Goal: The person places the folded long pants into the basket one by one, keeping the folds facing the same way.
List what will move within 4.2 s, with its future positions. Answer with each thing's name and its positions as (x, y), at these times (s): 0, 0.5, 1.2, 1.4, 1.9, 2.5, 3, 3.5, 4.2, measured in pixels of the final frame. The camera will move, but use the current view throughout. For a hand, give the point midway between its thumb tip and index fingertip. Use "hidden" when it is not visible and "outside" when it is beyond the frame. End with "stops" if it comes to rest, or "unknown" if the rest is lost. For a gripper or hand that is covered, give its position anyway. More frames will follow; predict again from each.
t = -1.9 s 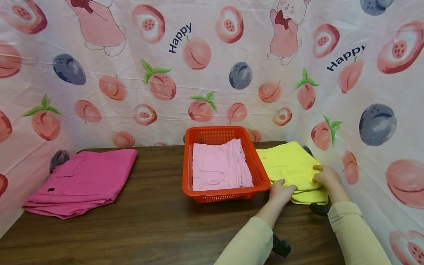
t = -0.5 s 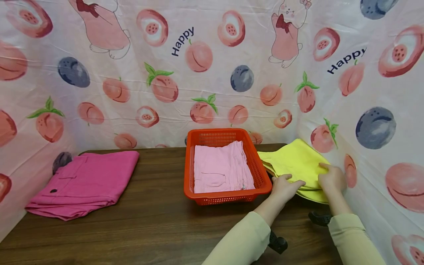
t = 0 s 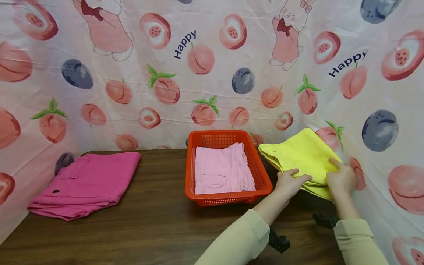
folded yellow pants: (303, 159) (300, 152) (292, 150) (288, 150) (275, 148) (260, 145) (246, 143) (234, 142) (229, 146)
left hand: (297, 173) (290, 165) (268, 158) (263, 157) (247, 153) (228, 150) (214, 149) (199, 148) (187, 144)
right hand: (325, 166) (324, 161) (313, 157) (308, 157) (294, 153) (279, 150) (266, 146) (252, 146) (250, 147)

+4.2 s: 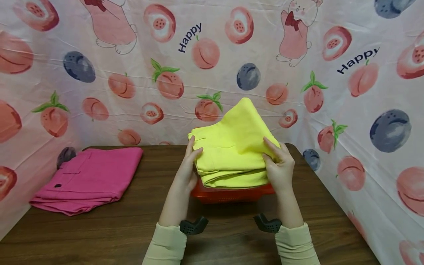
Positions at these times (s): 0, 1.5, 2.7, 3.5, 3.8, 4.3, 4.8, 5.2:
folded yellow pants: (234, 145) (218, 150) (197, 141) (225, 145) (226, 145) (228, 147) (226, 153) (227, 157)
left hand: (191, 142) (185, 137) (179, 138) (198, 143) (182, 140) (164, 138) (166, 140) (172, 140)
right hand: (256, 146) (254, 143) (245, 143) (250, 145) (251, 144) (254, 144) (257, 145) (257, 146)

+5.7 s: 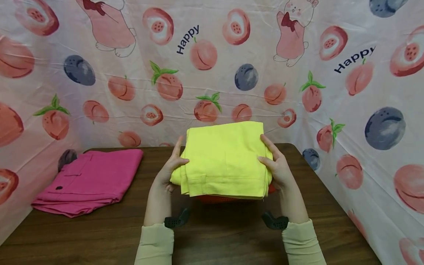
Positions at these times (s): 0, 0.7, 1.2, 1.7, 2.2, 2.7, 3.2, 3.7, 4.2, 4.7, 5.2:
folded yellow pants: (225, 160) (233, 154) (234, 149) (231, 148) (229, 153) (230, 155) (230, 158) (229, 161) stops
left hand: (178, 147) (192, 144) (197, 143) (196, 145) (196, 150) (197, 151) (198, 155) (201, 158) (201, 161) (206, 166) (209, 170)
right hand: (252, 145) (255, 142) (253, 138) (247, 139) (245, 145) (244, 146) (244, 148) (241, 151) (239, 154) (241, 156) (237, 168)

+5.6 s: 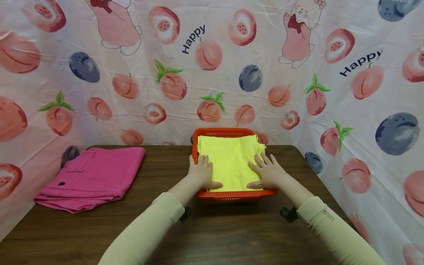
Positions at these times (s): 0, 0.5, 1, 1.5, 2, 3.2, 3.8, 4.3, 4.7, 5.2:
right hand: (240, 173) (239, 175) (240, 173) (236, 146) (230, 137) (227, 152) (227, 154) (227, 153) (230, 154) (236, 169)

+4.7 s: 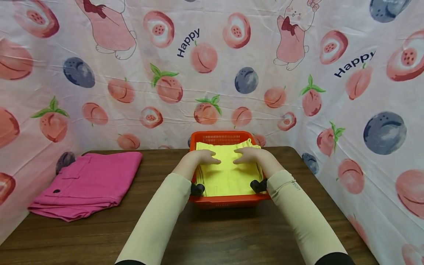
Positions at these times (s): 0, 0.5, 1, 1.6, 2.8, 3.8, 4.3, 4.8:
left hand: (211, 158) (209, 170) (208, 183) (205, 186) (205, 184) (178, 162) (150, 164) (127, 167)
right hand: (226, 156) (233, 171) (234, 181) (234, 183) (234, 181) (219, 164) (198, 166) unknown

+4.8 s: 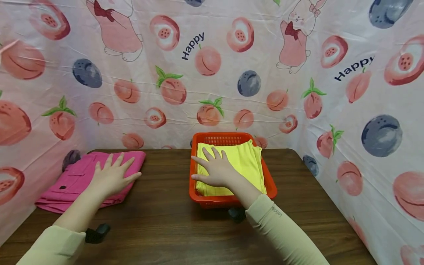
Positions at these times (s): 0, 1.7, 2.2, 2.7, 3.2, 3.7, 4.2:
left hand: (132, 165) (64, 181) unknown

